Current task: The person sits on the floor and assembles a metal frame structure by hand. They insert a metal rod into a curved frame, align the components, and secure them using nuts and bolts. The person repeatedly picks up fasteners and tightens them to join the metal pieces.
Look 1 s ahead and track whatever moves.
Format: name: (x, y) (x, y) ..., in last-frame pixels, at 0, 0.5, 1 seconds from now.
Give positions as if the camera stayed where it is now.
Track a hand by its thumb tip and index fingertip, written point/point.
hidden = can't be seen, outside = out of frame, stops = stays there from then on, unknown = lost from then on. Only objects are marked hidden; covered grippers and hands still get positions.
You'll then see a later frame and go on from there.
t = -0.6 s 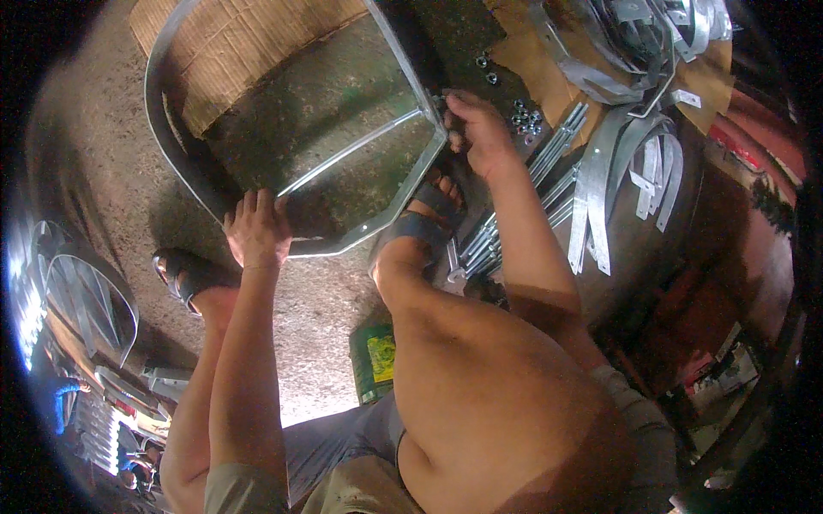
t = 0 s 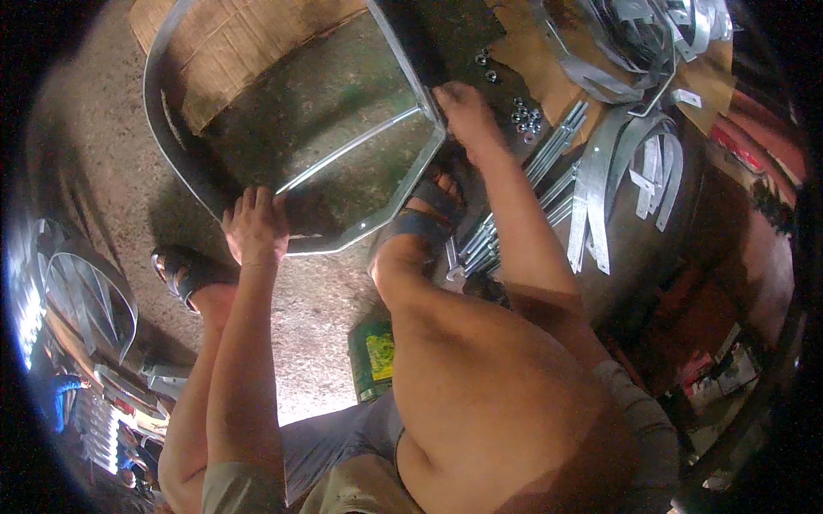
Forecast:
left hand: (278, 195)/(264, 195) (274, 196)/(263, 195) (229, 207)/(211, 197)
right hand: (438, 90)/(438, 96) (434, 87)/(440, 94) (482, 182)/(488, 182)

